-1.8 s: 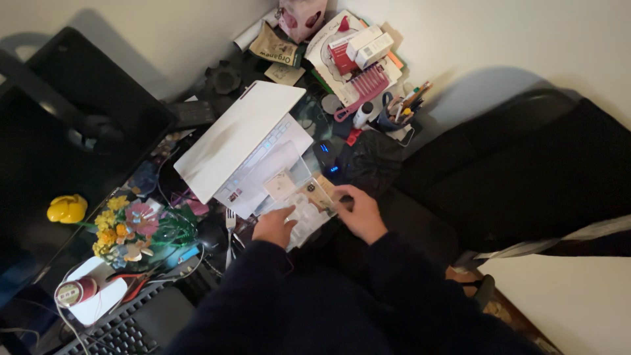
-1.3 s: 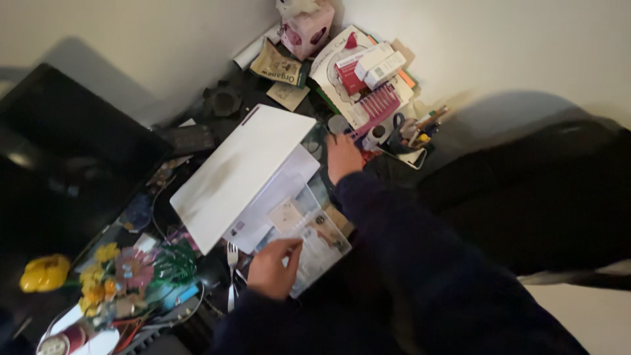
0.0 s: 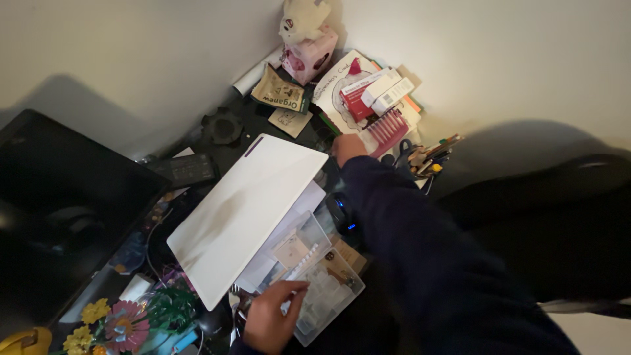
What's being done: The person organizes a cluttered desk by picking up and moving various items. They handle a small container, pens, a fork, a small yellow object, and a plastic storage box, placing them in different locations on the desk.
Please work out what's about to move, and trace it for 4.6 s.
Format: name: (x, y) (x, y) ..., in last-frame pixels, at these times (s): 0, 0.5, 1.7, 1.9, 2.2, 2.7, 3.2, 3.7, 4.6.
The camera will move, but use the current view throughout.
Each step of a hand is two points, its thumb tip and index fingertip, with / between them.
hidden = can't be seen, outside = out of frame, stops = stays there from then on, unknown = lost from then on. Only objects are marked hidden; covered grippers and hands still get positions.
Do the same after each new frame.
white round pad: hidden (363, 200) outside outside outside outside (273, 351) (277, 334) hidden
thin looped band: hidden (350, 176) outside outside (298, 328) outside outside hidden hidden
left hand: (303, 293)/(304, 285) (320, 281)/(320, 266) outside/(262, 351) outside outside outside outside/(258, 349) (274, 349)/(264, 334) (300, 330)/(293, 316)
right hand: (337, 150)/(336, 149) (364, 164)/(360, 160) outside outside/(315, 353) (311, 332)/(311, 321) outside outside outside (367, 332)/(361, 322)

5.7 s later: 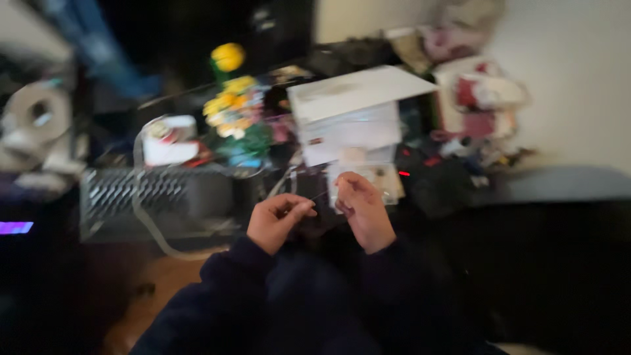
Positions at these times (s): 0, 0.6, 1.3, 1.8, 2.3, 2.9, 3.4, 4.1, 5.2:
thin looped band: (323, 199) (151, 289) hidden hidden hidden hidden hidden hidden hidden
left hand: (306, 204)/(311, 204) (127, 297)/(140, 290) (124, 319)/(128, 318) (176, 266)/(178, 265) (189, 263)/(190, 264) (3, 293)/(6, 286) (213, 214)/(216, 206) (357, 205)/(358, 198) (339, 193)/(343, 187)
right hand: (344, 184)/(337, 185) (157, 274)/(155, 271) (109, 334)/(110, 331) (167, 308)/(170, 308) (190, 302)/(192, 303) (57, 287)/(61, 277) (282, 208)/(284, 201) (377, 172)/(380, 164) (364, 190)/(367, 184)

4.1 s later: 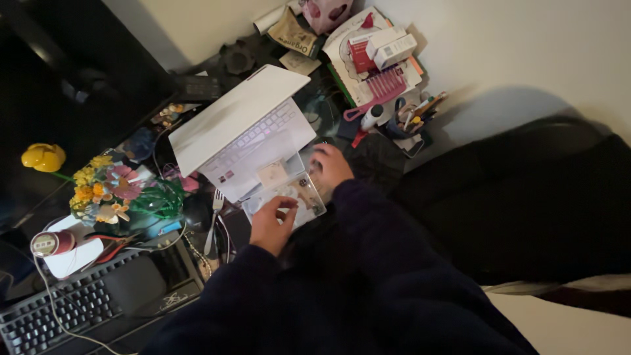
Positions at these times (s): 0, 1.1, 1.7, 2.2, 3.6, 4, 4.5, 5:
thin looped band: hidden hidden hidden hidden (328, 80) (294, 157) (302, 188) (295, 184)
left hand: (295, 210)/(294, 203) (273, 204)/(276, 197) (275, 199)/(277, 193) (269, 184)/(274, 178) (268, 179)/(265, 164) (291, 196)/(284, 152) (283, 203)/(288, 192) (273, 192)/(280, 182)
right hand: (313, 167)/(313, 159) (300, 192)/(301, 184) (343, 100)/(339, 95) (325, 74)/(320, 67) (330, 73)/(332, 70) (300, 154)/(301, 148) (315, 189)/(317, 184) (270, 234)/(265, 208)

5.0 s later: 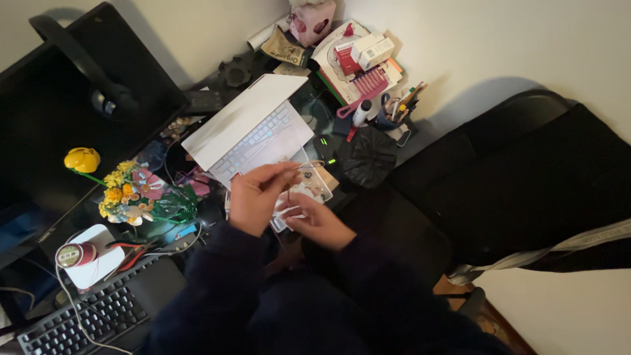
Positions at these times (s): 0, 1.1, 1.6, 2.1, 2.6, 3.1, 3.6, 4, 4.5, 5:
thin pale looped band: hidden hidden hidden hidden hidden hidden (317, 114) (304, 179) (304, 211) (300, 211)
left hand: (289, 174)/(295, 166) (286, 207)/(293, 200) (276, 199)/(286, 193) (273, 197)/(283, 188) (275, 202)/(284, 196) (271, 204)/(281, 196) (273, 188)/(277, 177) (299, 193)/(299, 180) (287, 219)/(289, 217) (282, 216)/(285, 218)
right hand: (288, 222)/(280, 200) (328, 161)/(325, 154) (325, 115)/(324, 112) (314, 113)/(316, 116) (313, 116)/(314, 118) (323, 101)/(323, 103) (322, 109)/(321, 109) (312, 179)/(308, 178) (316, 200)/(311, 201) (316, 198)/(312, 198)

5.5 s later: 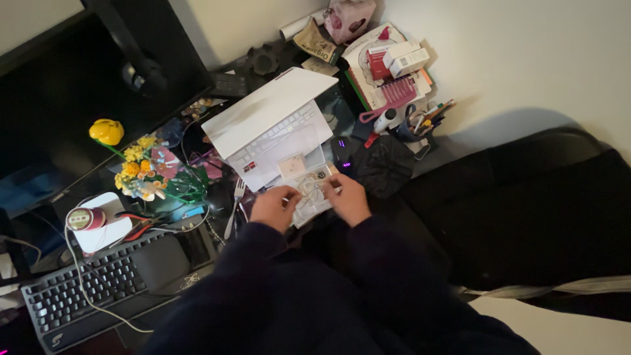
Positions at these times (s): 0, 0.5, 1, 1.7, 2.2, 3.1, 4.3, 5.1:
clear plastic storage box: (304, 190) (304, 190) (304, 190) (301, 184) (301, 182) (301, 171) (294, 182) (294, 182)
small dark blue gift box: (361, 130) (361, 130) (361, 130) (361, 130) (361, 130) hidden (316, 196) (305, 234)
left hand: (299, 197)/(296, 195) (287, 208)/(292, 198) (249, 190)/(232, 182) (245, 164)/(257, 160) (293, 220)/(284, 178) (285, 206)/(279, 171) (288, 225)/(277, 192) (296, 251)/(296, 219)
right hand: (325, 186)/(326, 183) (330, 187)/(332, 185) (338, 187)/(346, 180) (343, 189)/(335, 187) (346, 182)/(343, 175) (340, 118)/(354, 117) (317, 216)/(322, 186) (307, 259)/(306, 218)

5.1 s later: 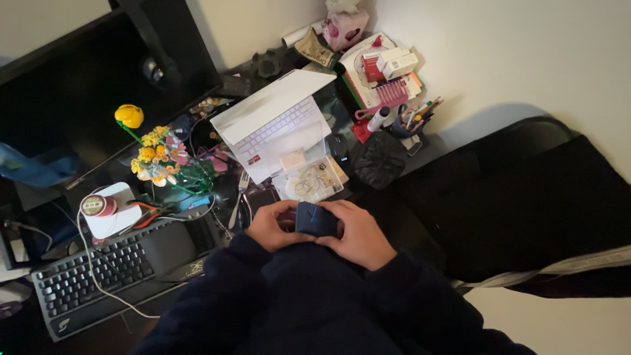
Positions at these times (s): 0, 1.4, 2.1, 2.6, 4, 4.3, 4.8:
small dark blue gift box: (317, 220) (316, 205) (311, 207) (302, 204) (351, 191) (353, 192) (346, 187)
left hand: (307, 239)/(307, 210) (304, 228)/(304, 194) (304, 226)/(303, 192) (291, 205)/(294, 187) (303, 216)/(308, 191) (301, 216)/(305, 198) (296, 206)/(302, 203)
right hand: (318, 243)/(318, 206) (324, 225)/(329, 186) (313, 229)/(309, 190) (306, 216)/(310, 184) (362, 198)/(369, 193) (364, 198)/(369, 192) (353, 195)/(356, 185)

